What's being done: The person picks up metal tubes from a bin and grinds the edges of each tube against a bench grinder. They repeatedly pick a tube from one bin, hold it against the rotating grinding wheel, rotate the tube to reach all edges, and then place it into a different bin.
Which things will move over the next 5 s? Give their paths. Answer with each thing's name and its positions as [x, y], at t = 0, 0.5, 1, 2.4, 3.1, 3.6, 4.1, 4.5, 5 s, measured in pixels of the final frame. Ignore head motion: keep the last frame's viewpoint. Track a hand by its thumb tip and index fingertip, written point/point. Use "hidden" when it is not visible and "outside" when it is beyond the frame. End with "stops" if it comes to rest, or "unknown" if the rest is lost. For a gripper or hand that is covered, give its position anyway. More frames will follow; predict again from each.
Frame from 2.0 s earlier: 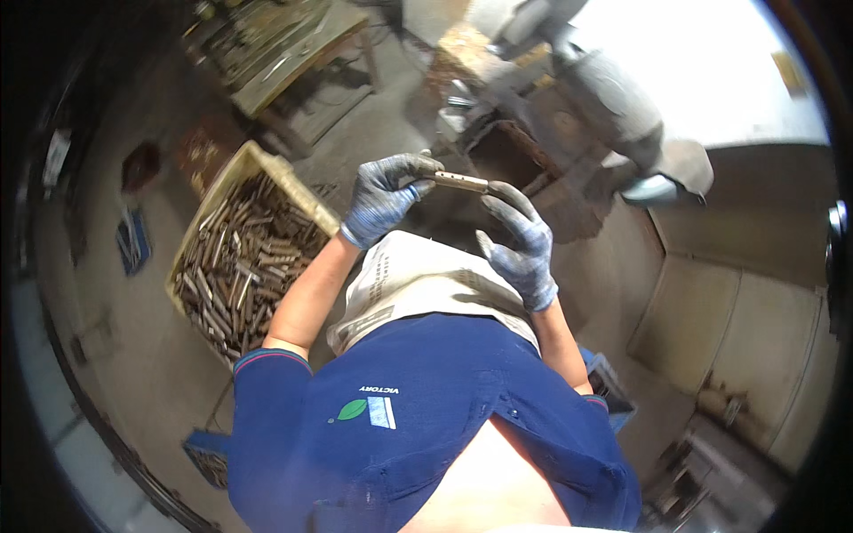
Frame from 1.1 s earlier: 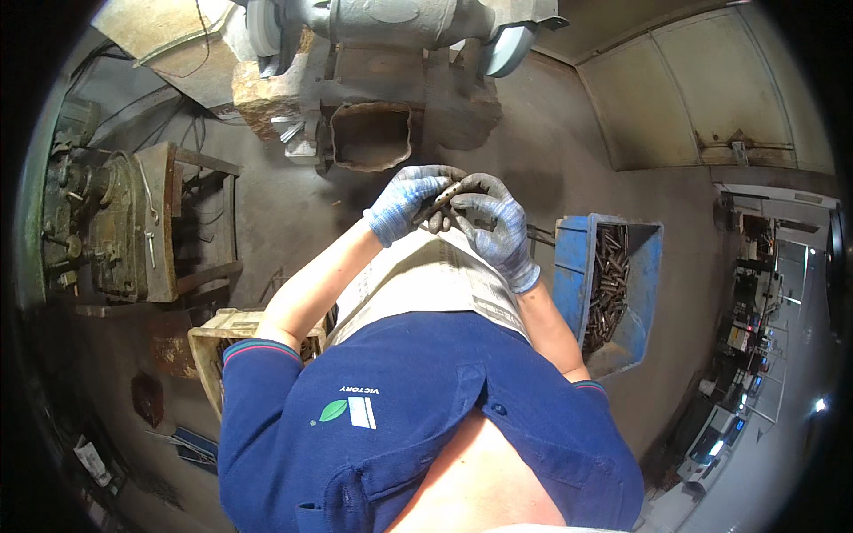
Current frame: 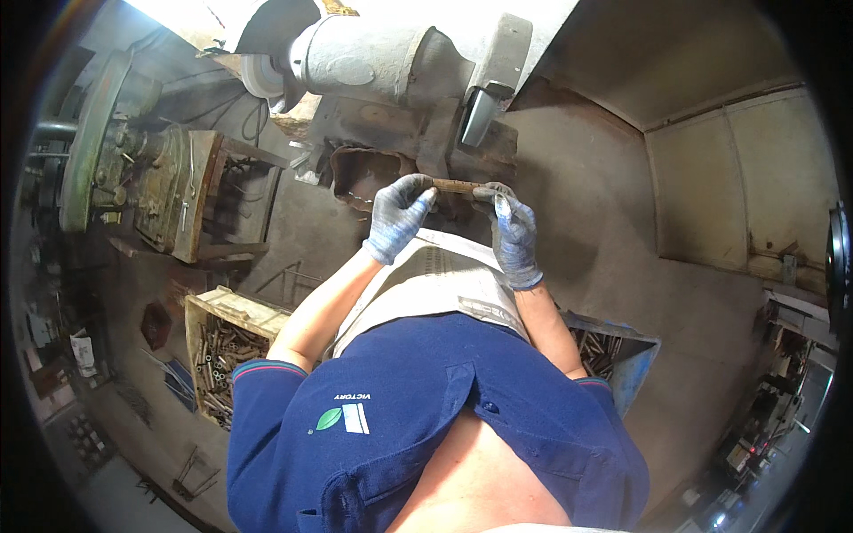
rusty metal tube with holes: [454, 187] [466, 165] [484, 158] [454, 144] [457, 162] [467, 163] [486, 157] [460, 145] [486, 157]
left hand: [434, 194]/[436, 187] [442, 162]/[445, 162] [467, 153]/[472, 154] [433, 136]/[436, 136] [431, 144]/[432, 153] [442, 156]/[446, 154] [469, 151]/[472, 151] [441, 139]/[444, 140] [468, 145]/[472, 148]
right hand: [496, 201]/[479, 196] [483, 193]/[483, 178] [504, 180]/[505, 171] [474, 169]/[471, 158] [460, 215]/[474, 180] [484, 199]/[485, 180] [508, 181]/[508, 171] [479, 170]/[479, 163] [505, 180]/[500, 174]

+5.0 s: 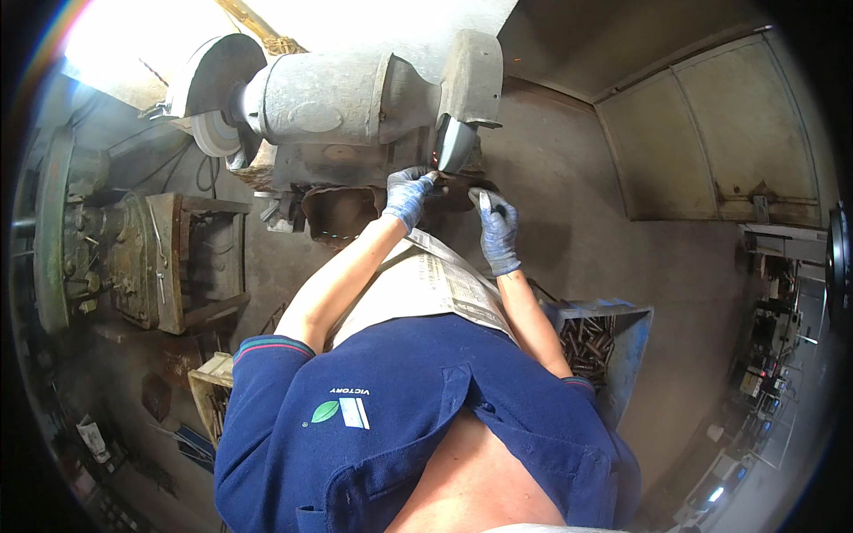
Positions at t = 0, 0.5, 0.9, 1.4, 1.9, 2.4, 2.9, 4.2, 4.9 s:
rusty metal tube with holes: [457, 179] [424, 171] [434, 192] [441, 191] [450, 185] [438, 176] [429, 199] hidden hidden
left hand: [438, 170]/[442, 173] [401, 167]/[405, 168] [403, 197]/[406, 186] [409, 195]/[412, 182] [427, 183]/[431, 183] [422, 170]/[424, 170] [398, 203]/[399, 205] [277, 285]/[279, 281] [270, 333]/[268, 332]
right hand: [479, 198]/[473, 192] [449, 191]/[441, 186] [452, 231]/[456, 205] [457, 236]/[464, 205] [472, 209]/[471, 195] [467, 194]/[461, 187] [442, 236]/[450, 208] [405, 243]/[400, 237] [352, 254]/[347, 249]

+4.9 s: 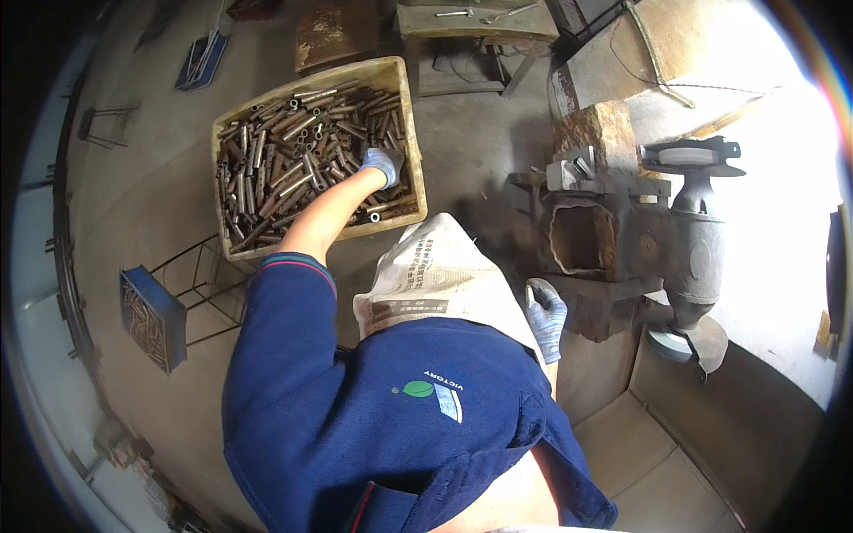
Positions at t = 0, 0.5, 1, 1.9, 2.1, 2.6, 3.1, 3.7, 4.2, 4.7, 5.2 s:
rusty metal tube with holes: hidden hidden hidden [579, 263] [591, 288] [618, 334] [628, 338] [625, 336] [624, 329] [625, 314] [621, 328]
left hand: [392, 171]/[390, 166] [389, 168]/[386, 164] [384, 160]/[380, 156] [561, 264]/[567, 253] [582, 282]/[587, 276] [614, 315]/[616, 312] [624, 321]/[625, 321] [625, 322]/[625, 323] [625, 317]/[625, 320] [625, 297]/[625, 300] [624, 314]/[623, 316]
right hand: [525, 289]/[529, 282] [526, 293]/[529, 287] [529, 300]/[533, 295] [566, 284]/[580, 277] [582, 309]/[589, 304] [607, 353]/[613, 351] [615, 358]/[623, 356] [615, 357]/[620, 354] [614, 351]/[616, 347] [615, 337]/[617, 331] [614, 351]/[611, 344]

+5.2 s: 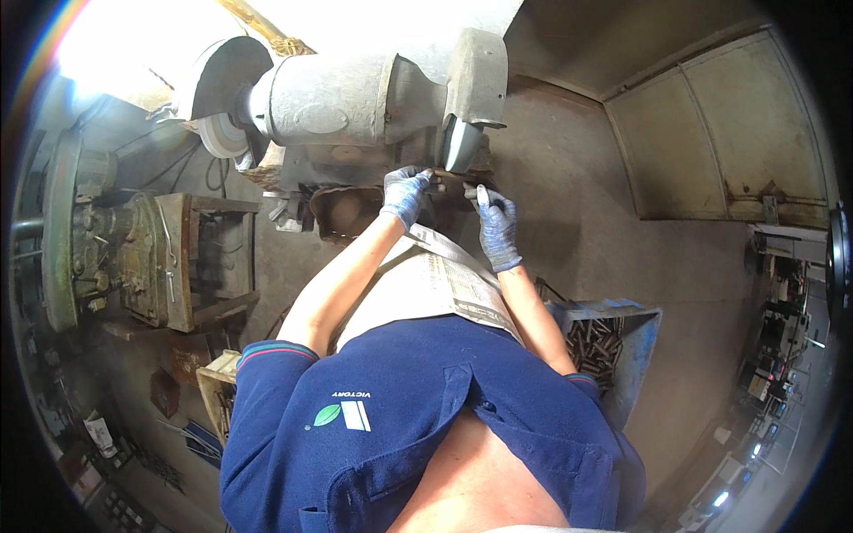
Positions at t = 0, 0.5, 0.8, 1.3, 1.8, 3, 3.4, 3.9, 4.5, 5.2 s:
rusty metal tube with holes: [452, 177] [430, 171] [429, 186] [437, 194] [446, 198] [449, 178] [458, 179] [437, 173] [434, 206] [544, 304]
left hand: [434, 171]/[435, 174] [408, 169]/[412, 169] [400, 187]/[403, 183] [404, 197]/[411, 190] [418, 187]/[420, 195] [432, 173]/[435, 174] [440, 174]/[443, 175] [421, 167]/[423, 170] [404, 212]/[406, 201] [368, 264]/[369, 264]
right hand: [479, 192]/[470, 194] [458, 189]/[448, 192] [455, 212]/[449, 198] [456, 233]/[460, 211] [460, 238]/[464, 216] [471, 200]/[470, 192] [483, 198]/[478, 190] [464, 192]/[460, 184] [455, 239]/[454, 219] [533, 318]/[549, 317]

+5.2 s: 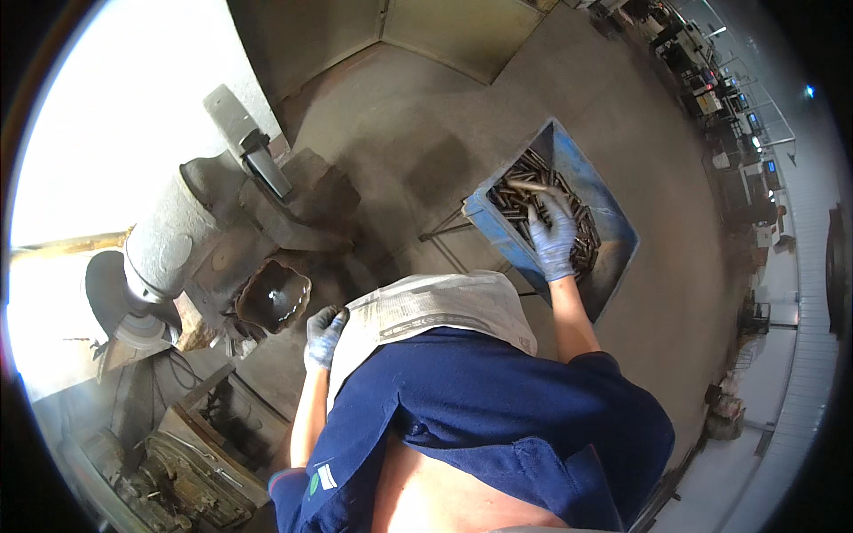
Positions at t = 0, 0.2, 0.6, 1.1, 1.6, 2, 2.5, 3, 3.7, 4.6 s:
rusty metal tube with holes: hidden hidden hidden hidden hidden [396, 479] [369, 386] [410, 276] [403, 157] [380, 147]
left hand: [351, 313]/[351, 313] [353, 314]/[352, 313] [392, 329]/[388, 326] [376, 475]/[371, 473] [376, 449]/[375, 447] [394, 476]/[388, 477] [365, 413]/[353, 404] [391, 299]/[384, 286] [380, 179]/[376, 177] [365, 159]/[366, 156]
right hand: [532, 205]/[543, 192] [506, 194]/[510, 181] [420, 276]/[411, 270] [402, 262]/[395, 264] [420, 285]/[414, 282] [428, 280]/[420, 277] [423, 366]/[393, 365] [444, 279]/[432, 270] [437, 161]/[428, 153] [412, 146]/[405, 141]

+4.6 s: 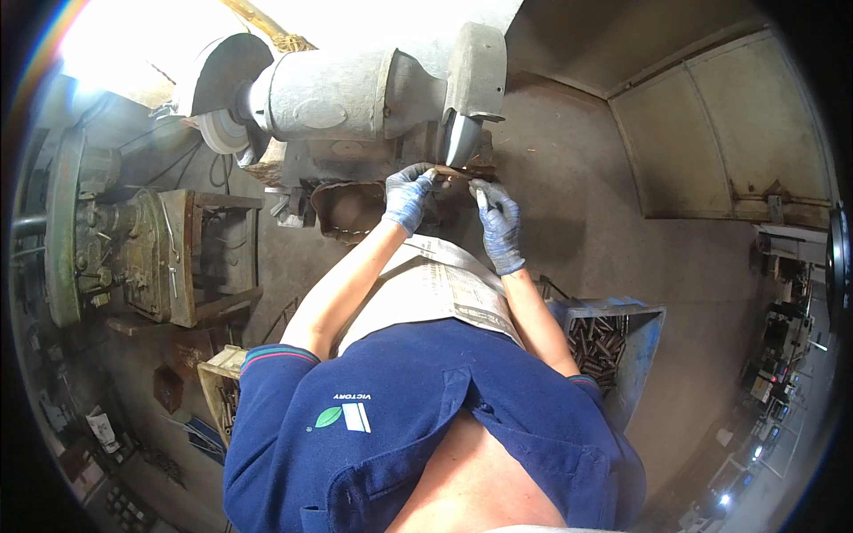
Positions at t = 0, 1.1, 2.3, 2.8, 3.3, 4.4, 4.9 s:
rusty metal tube with holes: [453, 173] [436, 169] [449, 195] [458, 181] [444, 172] [431, 169] [440, 194]
left hand: [435, 171]/[438, 170] [418, 165]/[422, 167] [420, 189]/[422, 191] [433, 178]/[436, 179] [425, 169]/[427, 171] [408, 170]/[411, 169] [408, 197]/[412, 185]
right hand: [476, 194]/[474, 186] [462, 188]/[457, 182] [468, 236]/[469, 214] [477, 205]/[477, 193] [467, 192]/[465, 185] [456, 194]/[450, 182] [465, 228]/[461, 207]

